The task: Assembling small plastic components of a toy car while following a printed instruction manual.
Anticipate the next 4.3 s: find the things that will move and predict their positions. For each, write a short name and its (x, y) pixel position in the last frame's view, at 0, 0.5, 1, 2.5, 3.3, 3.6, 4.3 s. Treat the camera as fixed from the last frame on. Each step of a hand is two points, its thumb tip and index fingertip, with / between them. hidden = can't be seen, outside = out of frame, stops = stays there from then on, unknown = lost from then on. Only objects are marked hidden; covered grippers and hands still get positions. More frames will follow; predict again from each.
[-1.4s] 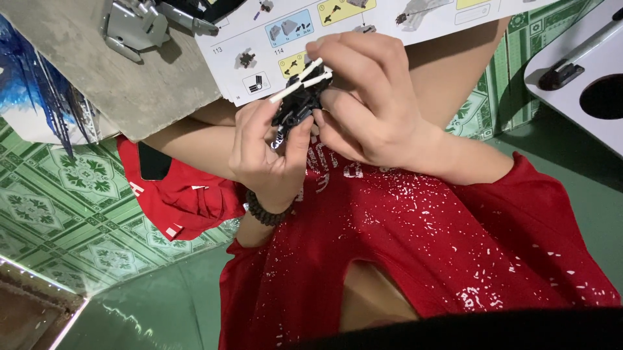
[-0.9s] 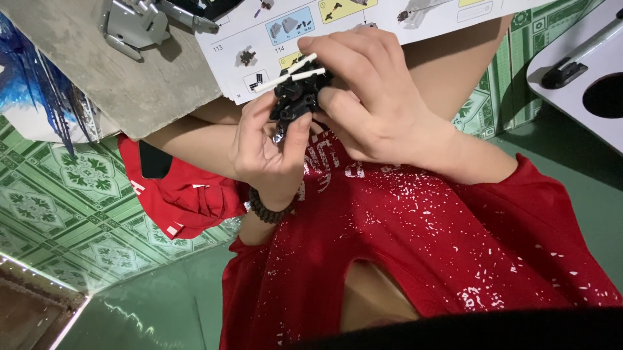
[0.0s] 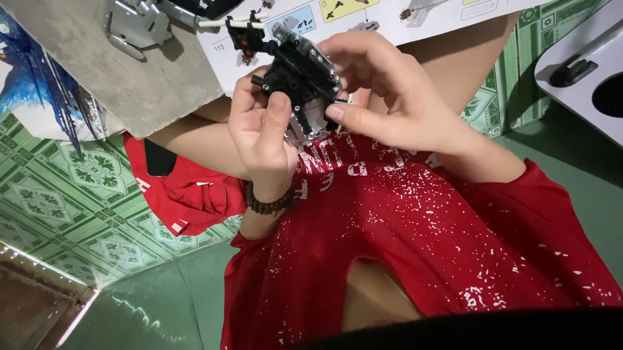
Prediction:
black and silver toy brick assembly: (295, 78) (297, 76) (315, 92) (336, 88) (313, 98) (309, 92) (310, 76)
left hand: (281, 99)/(273, 73) (280, 96)/(278, 57) (315, 119)/(291, 90) (334, 110)/(311, 78) (309, 129)/(296, 96) (308, 118)/(288, 87) (303, 108)/(286, 78)
right hand: (334, 112)/(324, 49) (334, 111)/(323, 50) (333, 112)/(323, 56) (333, 117)/(334, 67) (322, 130)/(322, 86) (320, 122)/(321, 79) (327, 98)/(324, 47)

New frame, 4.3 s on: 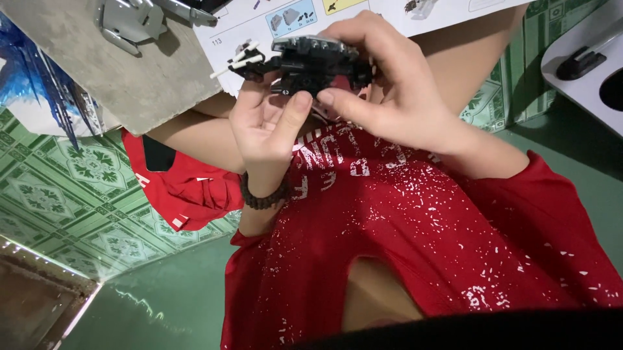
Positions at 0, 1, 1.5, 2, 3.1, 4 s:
black and silver toy brick assembly: (310, 70) (320, 51) (306, 23) (315, 37) (384, 22) outside
left hand: (303, 104)/(286, 72) (310, 98)/(287, 65) (336, 73)/(326, 56) (290, 110)/(275, 68) (244, 93)/(233, 67) outside
right hand: (327, 94)/(325, 40) (339, 80)/(327, 28) (461, 15)/(356, 8) (352, 80)/(356, 37) (386, 28)/outside (433, 9)/outside

